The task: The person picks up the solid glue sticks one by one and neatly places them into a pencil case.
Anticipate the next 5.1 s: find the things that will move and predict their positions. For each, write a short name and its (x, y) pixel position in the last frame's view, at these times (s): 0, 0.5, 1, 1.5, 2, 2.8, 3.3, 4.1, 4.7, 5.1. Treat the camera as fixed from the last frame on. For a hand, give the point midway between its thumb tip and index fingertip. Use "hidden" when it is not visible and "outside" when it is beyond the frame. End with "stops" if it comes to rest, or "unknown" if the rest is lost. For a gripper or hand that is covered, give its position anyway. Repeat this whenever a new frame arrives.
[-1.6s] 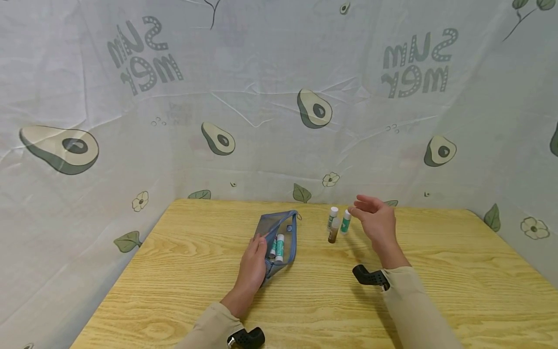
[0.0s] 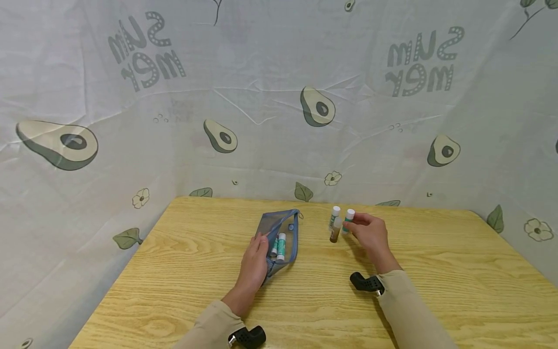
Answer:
green and white glue stick: (348, 221) (348, 220) (349, 220) (349, 220) (350, 218) (355, 206) (356, 203) (357, 200) (349, 198) (338, 200)
right hand: (352, 219) (351, 219) (351, 219) (352, 218) (354, 215) (360, 202) (362, 197) (362, 195) (355, 194) (343, 196)

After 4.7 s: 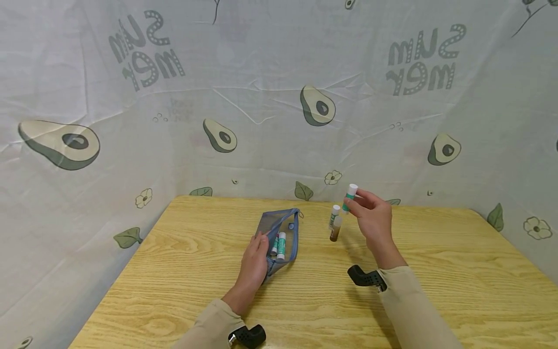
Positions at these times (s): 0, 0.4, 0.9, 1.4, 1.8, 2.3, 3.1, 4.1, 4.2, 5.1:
green and white glue stick: (350, 198) (338, 200) (323, 204) (313, 208) (309, 208) (307, 211) (301, 220) (296, 235) (296, 235) (291, 238)
right hand: (355, 193) (343, 195) (328, 200) (317, 204) (314, 205) (311, 208) (306, 217) (304, 229) stops

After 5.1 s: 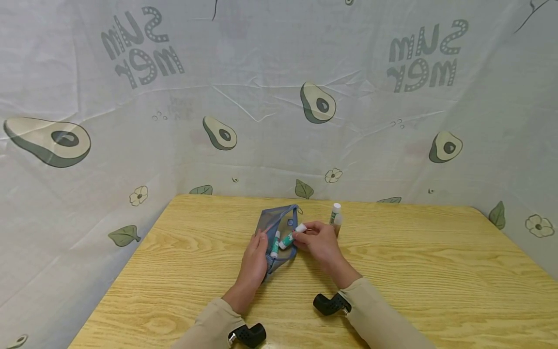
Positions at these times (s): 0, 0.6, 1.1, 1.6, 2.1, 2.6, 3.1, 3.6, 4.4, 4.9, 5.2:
green and white glue stick: (291, 237) (284, 243) stops
right hand: (302, 231) (294, 236) (296, 231) (299, 227) (301, 222) (304, 216) (307, 212) (309, 209) (312, 205) stops

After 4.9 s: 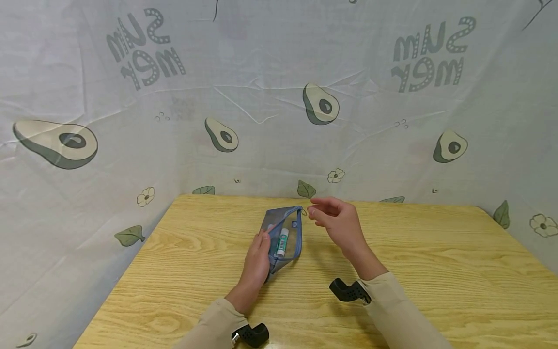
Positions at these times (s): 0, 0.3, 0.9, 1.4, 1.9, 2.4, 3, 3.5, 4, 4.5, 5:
right hand: (315, 205) (315, 206) (317, 208) (317, 209) (316, 210) (320, 206) (337, 185) (340, 184) (346, 182) (348, 182) (352, 183)

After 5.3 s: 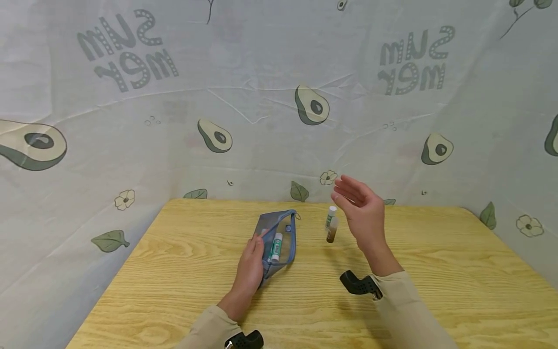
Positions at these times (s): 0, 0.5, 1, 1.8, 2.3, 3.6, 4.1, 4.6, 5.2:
right hand: (343, 185) (345, 185) (348, 186) (351, 191) (343, 204) (337, 225) (336, 227) (335, 226) (332, 221)

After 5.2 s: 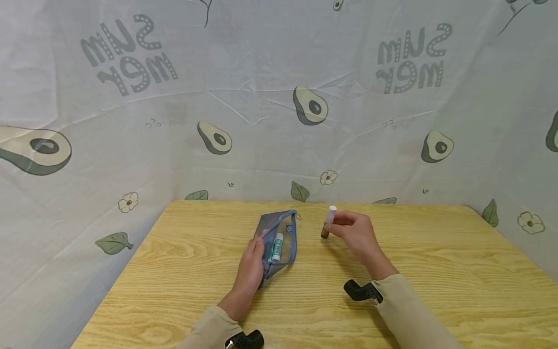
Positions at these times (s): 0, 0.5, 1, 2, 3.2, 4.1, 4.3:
small brown tube with translucent cap: (327, 226) (322, 224) (313, 224) (299, 231) (291, 245) (280, 250) (281, 249)
right hand: (332, 221) (328, 217) (318, 219) (306, 226) (300, 239) (293, 243) (294, 242)

